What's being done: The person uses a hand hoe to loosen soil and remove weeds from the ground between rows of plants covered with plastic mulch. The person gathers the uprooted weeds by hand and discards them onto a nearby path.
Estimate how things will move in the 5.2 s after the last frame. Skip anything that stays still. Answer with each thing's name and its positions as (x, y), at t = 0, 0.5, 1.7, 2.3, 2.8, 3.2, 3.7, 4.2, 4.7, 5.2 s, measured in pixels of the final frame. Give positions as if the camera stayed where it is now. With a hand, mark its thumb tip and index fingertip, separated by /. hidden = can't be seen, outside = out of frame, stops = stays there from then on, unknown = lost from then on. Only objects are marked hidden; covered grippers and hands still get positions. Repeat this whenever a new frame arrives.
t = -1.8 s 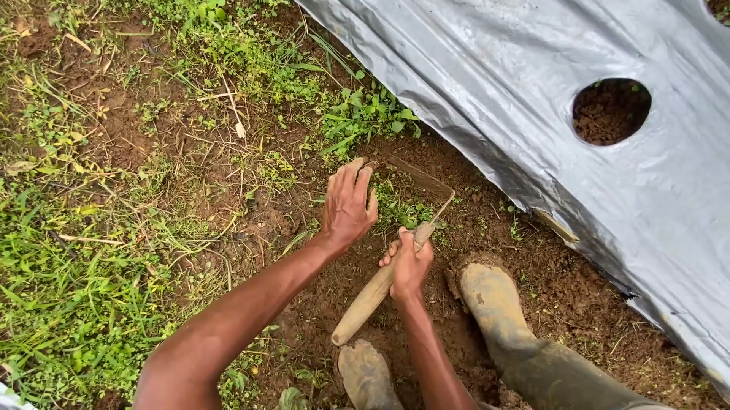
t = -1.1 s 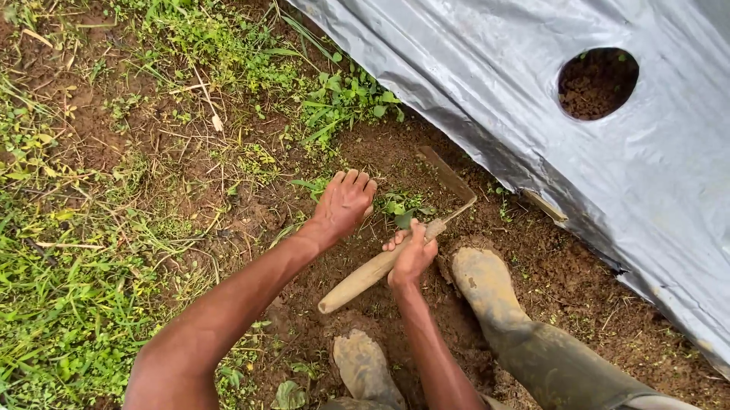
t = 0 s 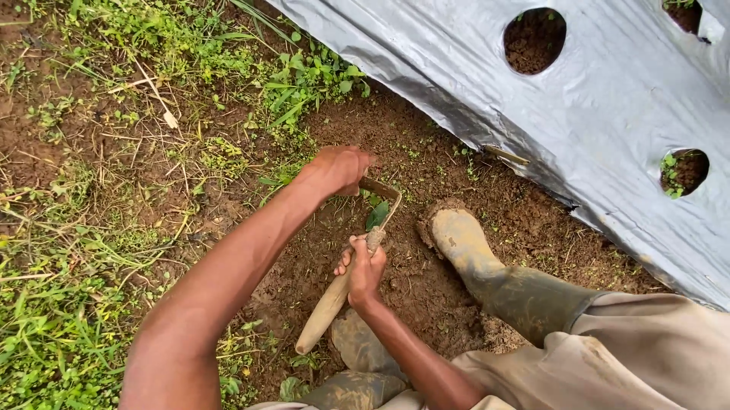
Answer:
hand hoe with wooden handle: (360, 256) (387, 234) (379, 228) (389, 210) (405, 208) (418, 195) (421, 194) (437, 188) (415, 200) (421, 196)
small bunch of uprooted weeds: (373, 207) (364, 191) stops
left hand: (369, 162)/(368, 174) (346, 179)/(353, 157) (356, 197)/(351, 178) (328, 179)/(316, 168) (369, 169)/(358, 159) (360, 162)/(350, 157) (350, 170)/(338, 165) (333, 181)/(337, 166) (379, 163)/(370, 140) (363, 168)/(355, 161)
right hand: (354, 237)/(354, 245) (387, 212)/(385, 220) (374, 209)/(369, 215) (379, 197)/(376, 205) (389, 216)/(388, 209) (405, 200)/(405, 193) (410, 202)/(417, 190) (423, 191)/(425, 193) (401, 208)/(401, 204) (409, 208)/(412, 206)

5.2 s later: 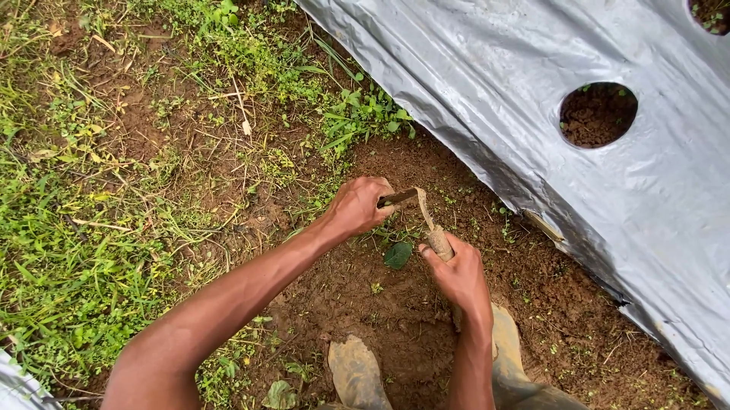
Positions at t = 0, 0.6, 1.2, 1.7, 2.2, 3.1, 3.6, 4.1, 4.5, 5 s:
hand hoe with wooden handle: (441, 248) (459, 246) (466, 245) (451, 250) (463, 247) (430, 238) (423, 223) (407, 219) (420, 239) (418, 275)
left hand: (395, 207)/(390, 198) (361, 208)/(360, 203) (364, 221)/(372, 200) (356, 250)/(377, 220) (361, 192)/(367, 182) (353, 191)/(345, 176) (350, 200)/(345, 192) (360, 211)/(357, 207) (360, 222)/(351, 215) (381, 231)/(375, 192)
right hand: (426, 257)/(430, 256) (441, 247)/(446, 252) (448, 242)/(447, 247) (430, 247)/(436, 257) (443, 247)/(450, 256) (425, 220)/(420, 226) (414, 209)/(409, 213) (395, 208)/(395, 210) (407, 228)/(410, 226) (414, 259)/(409, 265)

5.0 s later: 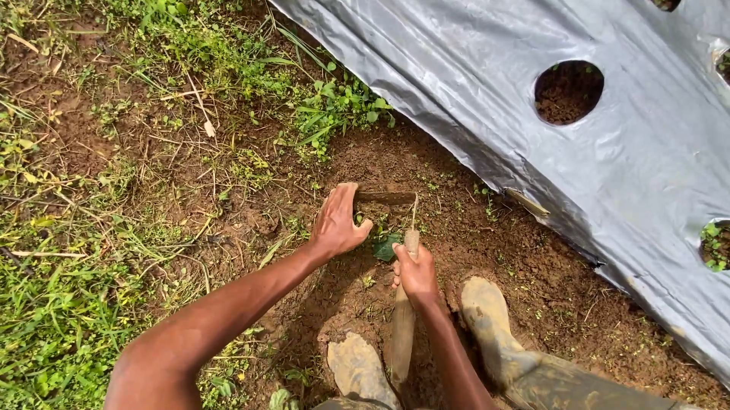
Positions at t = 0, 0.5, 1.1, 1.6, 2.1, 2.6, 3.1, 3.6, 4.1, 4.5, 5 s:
hand hoe with wooden handle: (409, 262) (413, 259) (379, 279) (375, 270) (389, 266) (395, 260) (366, 285) (379, 263) (351, 296) (354, 297) (388, 258)
small bunch of uprooted weeds: (381, 236) (405, 244) (386, 248) (389, 235) (389, 237) (378, 240) (376, 246) (361, 240) (360, 249) stops
left hand: (368, 224)/(356, 185) (403, 244)/(414, 212) (361, 216)/(376, 212) (378, 229)/(374, 200) (376, 219)/(377, 209) (348, 217)/(360, 209) (370, 237)/(374, 228) (357, 246)/(351, 215) (360, 225)/(356, 221) (333, 220)/(337, 223) (356, 222)/(351, 209)
right hand: (404, 247)/(398, 254) (421, 239)/(415, 247) (386, 258)/(388, 266) (384, 255)/(390, 264) (391, 248)/(389, 255) (398, 240)/(400, 248) (367, 269)/(365, 276) (381, 249)/(383, 255) (348, 279)/(351, 283) (347, 282)/(345, 286) (390, 242)/(386, 247)

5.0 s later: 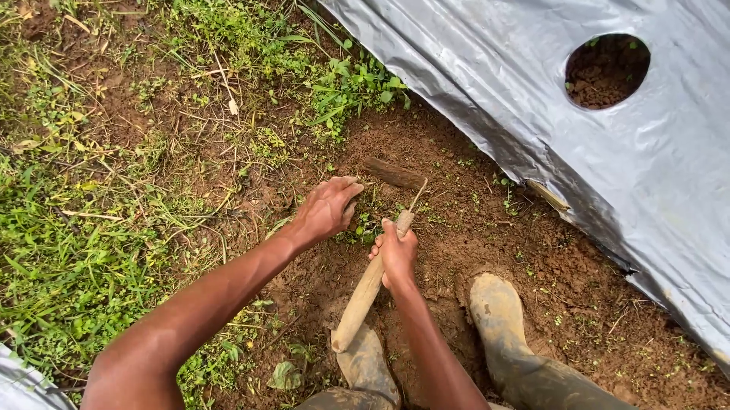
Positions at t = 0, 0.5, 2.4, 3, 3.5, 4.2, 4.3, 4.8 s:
hand hoe with wooden handle: (391, 243) (395, 246) (428, 230) stops
left hand: (361, 203)/(359, 190) (366, 244)/(363, 223) (346, 187)/(341, 192) (377, 199)/(379, 182) (368, 210)/(377, 194) (376, 214)/(378, 204) (377, 214)/(379, 205) (346, 180)/(364, 171)
right hand: (394, 226)/(391, 231) (395, 225)/(393, 233) (423, 211)/(422, 221) stops

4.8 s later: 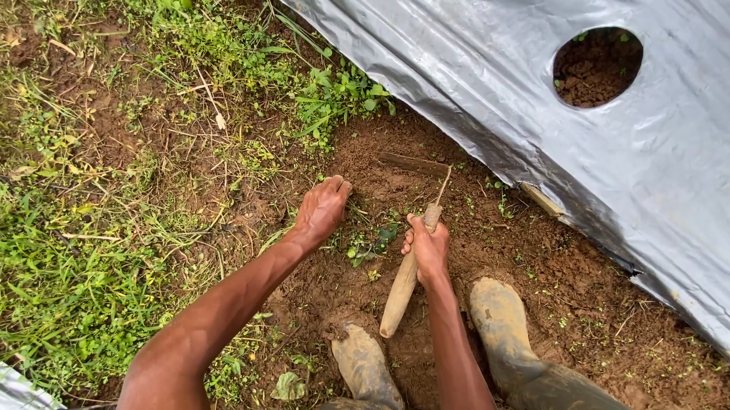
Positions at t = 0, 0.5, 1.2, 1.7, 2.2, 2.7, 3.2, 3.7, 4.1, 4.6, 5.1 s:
hand hoe with wooden handle: (423, 236) (421, 238) (420, 237) (409, 232) (410, 235) (387, 234) (400, 239) (408, 244) (437, 230) (423, 239) (424, 231)
left hand: (336, 189)/(354, 179) (349, 212)/(352, 198) (317, 205)/(317, 198) (340, 201)/(335, 185) (332, 209)/(338, 209) (338, 231)/(332, 230) (343, 206)/(324, 193) (346, 214)/(330, 209) (360, 219)/(348, 222) (356, 211)/(346, 219) (343, 197)/(333, 202)
right hand: (412, 217)/(413, 225) (409, 217)/(412, 229) (410, 216)/(410, 225) (399, 215)/(398, 220) (399, 214)/(398, 221) (376, 216)/(374, 220) (390, 221)/(388, 227) (393, 226)/(395, 234) (422, 213)/(424, 223) (410, 223)/(411, 232) (410, 216)/(411, 222)

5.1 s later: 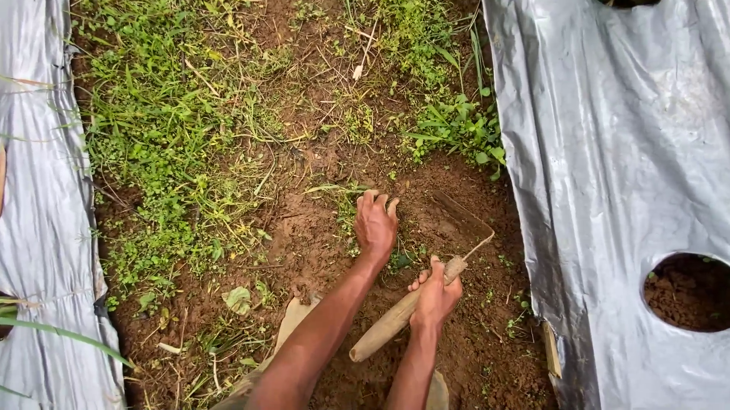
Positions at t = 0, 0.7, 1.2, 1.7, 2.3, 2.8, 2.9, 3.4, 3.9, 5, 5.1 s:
hand hoe with wooden handle: (436, 282) (432, 285) (426, 293) (430, 299) (440, 305) (429, 305) (425, 308) (395, 323) (368, 318) (394, 303) (389, 304)
small bunch of uprooted weeds: (399, 257) (399, 257) (397, 258) (414, 260) (423, 266) (411, 269) (411, 272) (420, 293) (406, 299) (346, 289) (349, 286)
left hand: (397, 202)/(386, 198) (384, 211)/(380, 208) (403, 248)/(396, 240) (424, 235)/(411, 217) (424, 229)/(417, 223) (409, 235)/(402, 235) (404, 242)/(397, 240) (431, 284)/(427, 268) (404, 282)/(396, 268) (353, 275)/(365, 255) (355, 271)/(368, 255)
right hand: (436, 261)/(432, 267) (433, 262)/(428, 268) (428, 270)/(424, 275) (431, 279)/(427, 282) (445, 287)/(443, 291) (438, 285)/(435, 294) (436, 286)/(430, 295) (411, 305)/(396, 314) (384, 301)/(378, 304) (396, 286)/(394, 289) (392, 286)/(389, 290)

